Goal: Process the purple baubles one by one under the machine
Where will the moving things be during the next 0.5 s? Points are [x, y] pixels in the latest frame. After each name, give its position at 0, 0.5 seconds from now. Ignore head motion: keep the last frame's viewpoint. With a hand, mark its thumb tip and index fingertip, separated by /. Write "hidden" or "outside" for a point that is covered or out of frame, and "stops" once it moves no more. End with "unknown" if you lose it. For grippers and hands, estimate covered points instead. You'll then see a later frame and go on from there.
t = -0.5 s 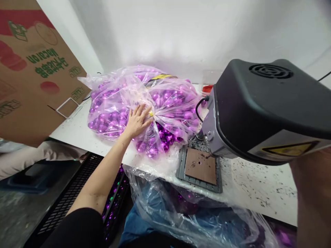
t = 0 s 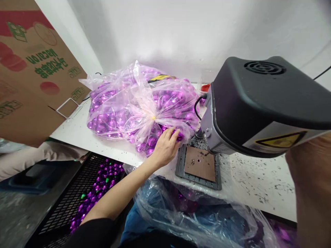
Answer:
shiny purple bauble: [177, 135] [175, 155]
left hand: [178, 143]/[181, 133] [178, 156]/[178, 145]

